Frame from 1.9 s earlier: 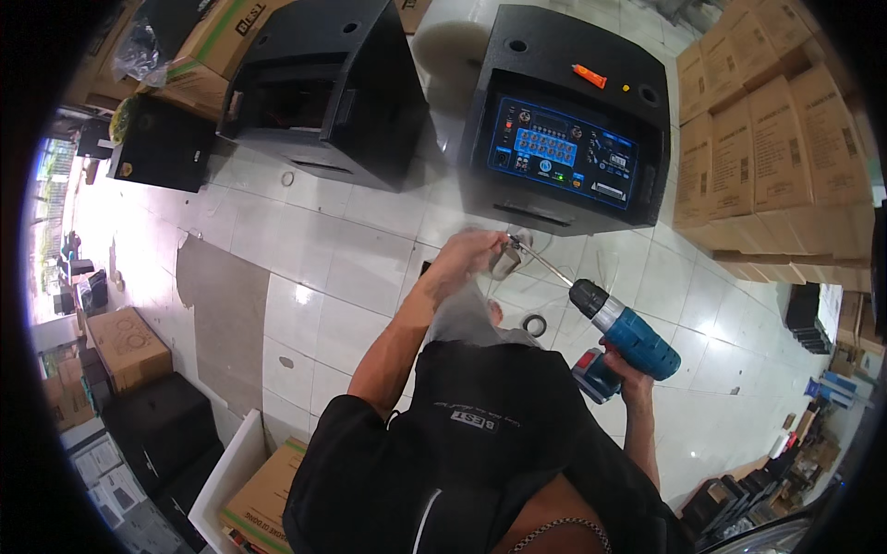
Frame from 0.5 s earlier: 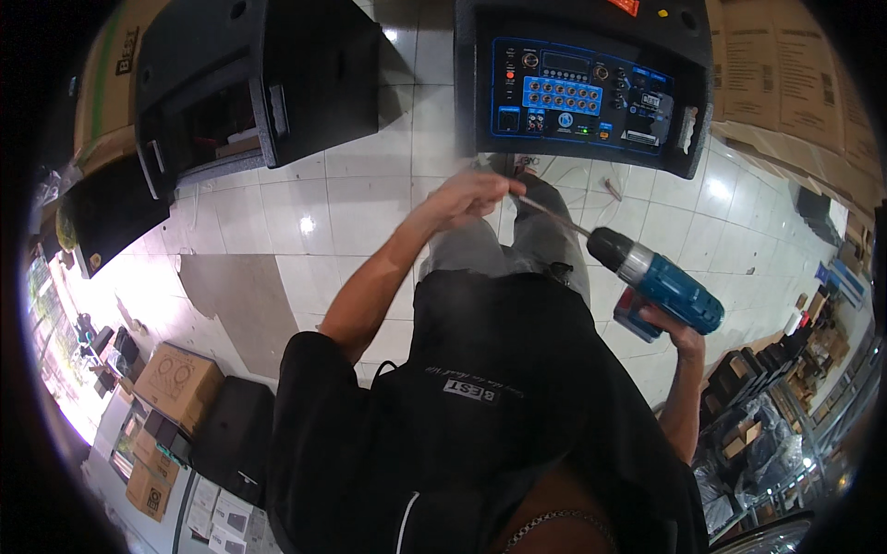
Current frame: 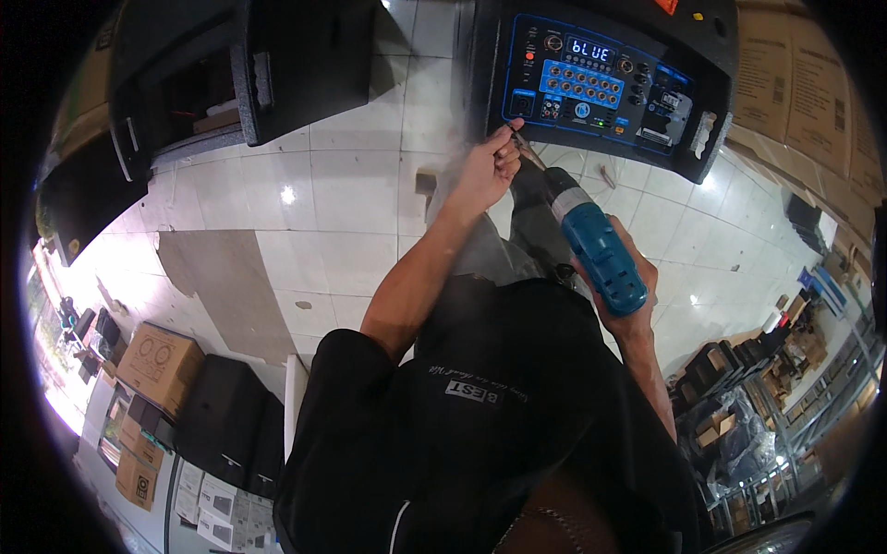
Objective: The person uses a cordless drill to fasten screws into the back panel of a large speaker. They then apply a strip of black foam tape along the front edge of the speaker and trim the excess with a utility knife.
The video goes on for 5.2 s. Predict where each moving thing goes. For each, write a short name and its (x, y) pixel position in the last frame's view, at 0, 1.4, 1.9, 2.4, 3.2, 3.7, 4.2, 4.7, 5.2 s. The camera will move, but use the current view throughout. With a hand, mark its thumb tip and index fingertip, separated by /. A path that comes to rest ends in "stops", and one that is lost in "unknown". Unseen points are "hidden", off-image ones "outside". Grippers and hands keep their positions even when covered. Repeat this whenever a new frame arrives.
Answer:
teal cordless drill: (597, 249) (561, 221) (573, 221) (660, 252) (613, 176) (599, 152) (597, 139) (586, 138) (611, 158)
left hand: (505, 128)/(519, 126) (486, 185)/(496, 182) (500, 160)/(509, 166) (515, 97)/(535, 105) (509, 67)/(523, 59) (509, 64)/(524, 58) (528, 154)/(542, 151) (517, 168)/(532, 161) (527, 137)/(538, 135)
right hand: (577, 265)/(605, 218) (557, 242)/(578, 170) (584, 248)/(586, 172) (623, 267)/(640, 241) (586, 190)/(617, 139) (581, 185)/(609, 112) (589, 169)/(606, 92) (577, 182)/(592, 85) (614, 188)/(625, 106)

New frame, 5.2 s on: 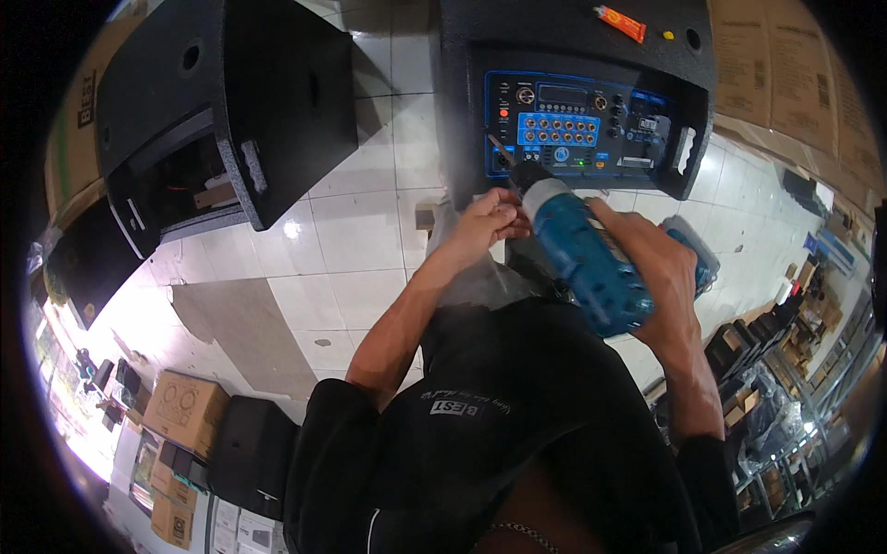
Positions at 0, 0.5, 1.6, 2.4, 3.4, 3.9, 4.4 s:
teal cordless drill: (585, 253) (686, 305) (696, 236) (695, 225) (616, 172) (580, 169) (570, 147)
left hand: (512, 206)/(522, 200) (522, 180)/(531, 180) (519, 113)/(530, 115) (507, 84)/(530, 91) (482, 82)/(494, 74) (508, 121)/(515, 106) (514, 145)/(521, 135)
right hand: (589, 277)/(596, 202) (652, 321)/(659, 301) (673, 258)/(674, 237) (668, 252)/(672, 219) (611, 195)/(616, 116) (587, 202)/(579, 97) (597, 175)/(554, 77)

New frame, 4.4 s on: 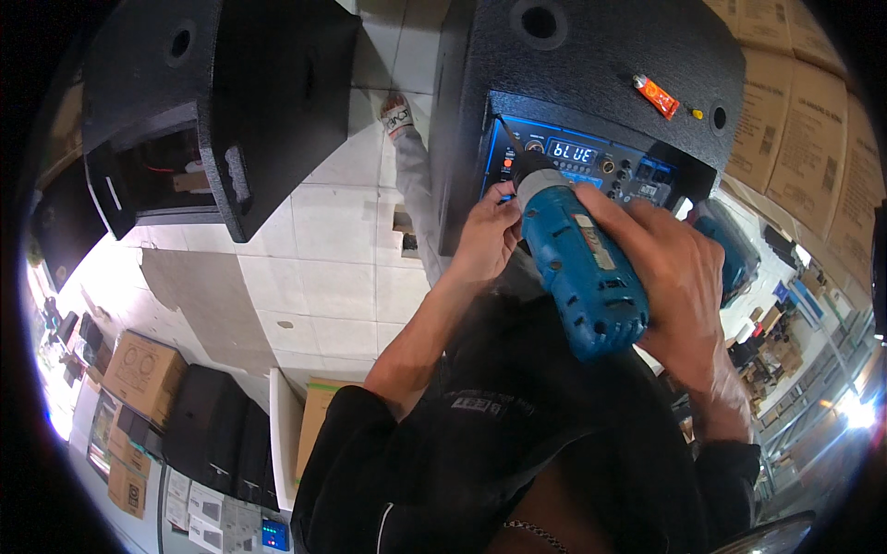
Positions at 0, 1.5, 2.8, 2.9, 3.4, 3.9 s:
teal cordless drill: (577, 260) (664, 319) (636, 290) (638, 286) (652, 281) (645, 275)
left hand: (516, 201)/(524, 190) (548, 124)/(570, 126) (547, 137)/(563, 134) (550, 155)/(562, 157) (681, 360)/(700, 289) (627, 264)/(623, 203)
right hand: (593, 285)/(583, 189) (633, 332)/(669, 288) (624, 306)/(659, 239) (628, 302)/(662, 233) (641, 287)/(656, 226) (652, 298)/(674, 233)

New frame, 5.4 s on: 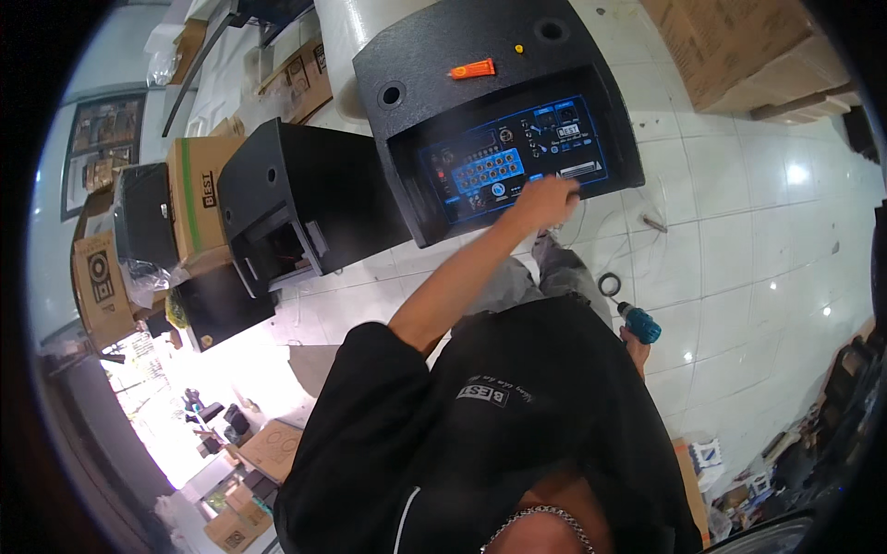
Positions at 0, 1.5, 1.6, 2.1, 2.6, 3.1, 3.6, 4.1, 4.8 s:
teal cordless drill: (639, 324) (611, 360) (598, 357) (533, 308) (570, 300) (607, 299) (619, 281) (610, 349) (614, 395)
cardboard screw boxes: hidden (478, 288) (478, 288) (478, 288) (483, 283) (514, 290) (571, 286) (571, 286) (536, 294)
black tape roll: (608, 284) (608, 284) (608, 284) (608, 284) (608, 284) (608, 284) (604, 283) (593, 348) (594, 397)
red utility knife: (654, 223) (654, 223) (654, 223) (654, 223) (654, 223) (645, 234) (634, 245) (623, 257) (543, 292)
left hand: (575, 203)/(572, 186) (454, 529)/(488, 478) (463, 446)/(480, 413) (477, 302)/(478, 292) (474, 283)/(475, 281) (505, 288)/(505, 285) (606, 246)/(603, 237) (608, 249)/(610, 243) (527, 299)/(528, 289)
right hand: (621, 328)/(624, 331) (609, 367)/(618, 351) (598, 364)/(608, 343) (552, 320)/(548, 297) (584, 317)/(584, 294) (604, 312)/(619, 302) (608, 291)/(626, 287) (599, 355)/(615, 350) (602, 402)/(616, 399)

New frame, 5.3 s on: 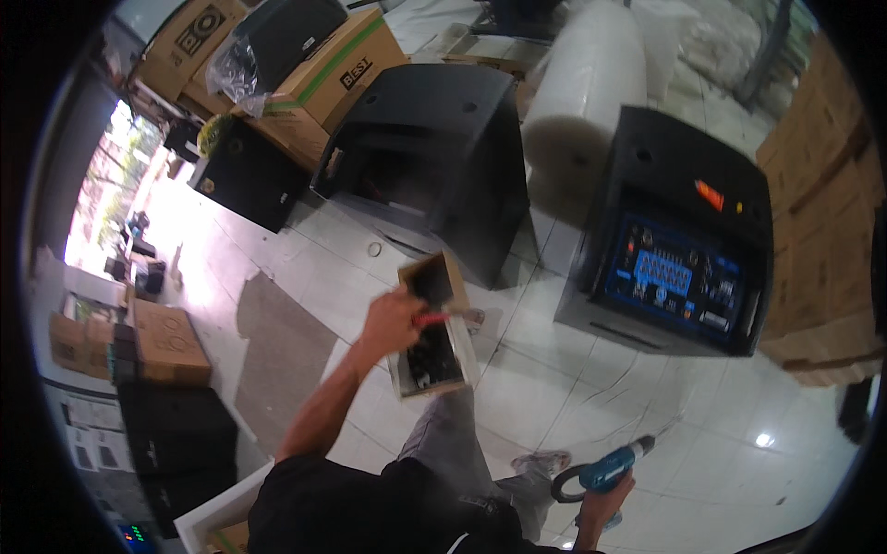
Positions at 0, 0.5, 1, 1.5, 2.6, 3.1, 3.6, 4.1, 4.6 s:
teal cordless drill: (610, 470) (485, 89) (461, 97) (430, 118) (446, 112) stops
cardboard screw boxes: (434, 327) (402, 102) (389, 94) stops
black tape roll: (570, 485) (475, 126) (445, 109) (449, 99) stops
red utility knife: (441, 317) (409, 85) (395, 82) (397, 93) stops
orange glue tube: (710, 194) (710, 194) (710, 194) (710, 194) (740, 213) (569, 159) (474, 128) (372, 124) (371, 138)
small yellow cap: (739, 206) (739, 206) (739, 206) hidden hidden hidden (469, 169) (445, 170) (423, 171)
left hand: (420, 319)/(421, 311) (397, 100)/(397, 98) (398, 93)/(388, 94) (401, 105)/(392, 101) (477, 193)/(484, 183) (539, 150)/(542, 132) (428, 87)/(434, 89) (330, 86)/(337, 85) (323, 105)/(329, 97)
right hand: (594, 477)/(626, 466) (496, 107)/(503, 82) (472, 113)/(475, 84) (447, 139)/(442, 106) (730, 214)/(738, 214) (555, 129)/(555, 148) (434, 96)/(448, 117) (336, 104)/(348, 100) (317, 115)/(337, 124)

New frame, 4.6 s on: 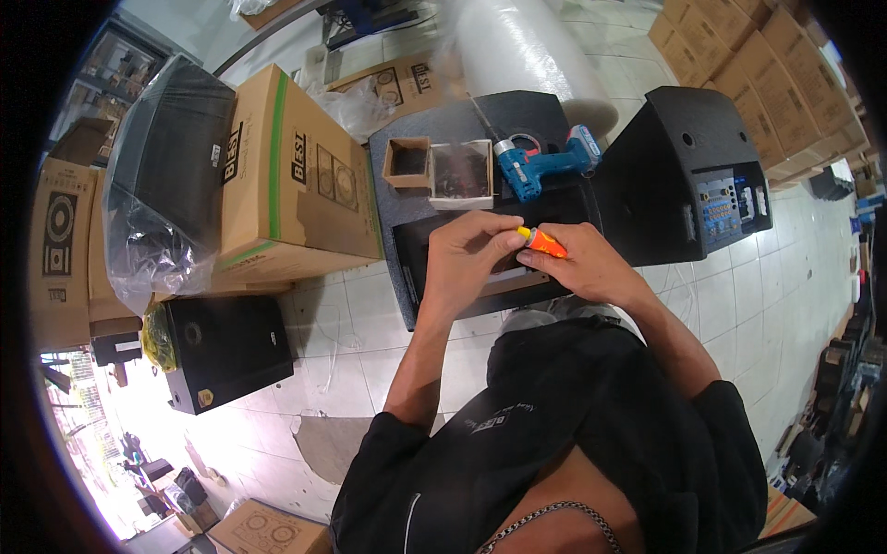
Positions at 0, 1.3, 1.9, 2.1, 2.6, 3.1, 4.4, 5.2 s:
orange glue tube: (546, 244) (402, 169) (402, 169) (402, 169) (402, 169) (402, 169) hidden hidden
left hand: (516, 244)/(518, 227) (518, 162)/(514, 157) (666, 306)/(660, 300) (672, 313)/(664, 307) (655, 303)/(646, 297) (526, 363)/(518, 367) (441, 457)/(443, 454) (286, 494)/(292, 494)
right hand: (522, 262)/(537, 257) (655, 370)/(651, 376) (663, 381)/(661, 384) (688, 362)/(684, 362) (689, 320)/(682, 320) (651, 295)/(647, 295) (439, 373)/(441, 368) (129, 405)/(125, 395)

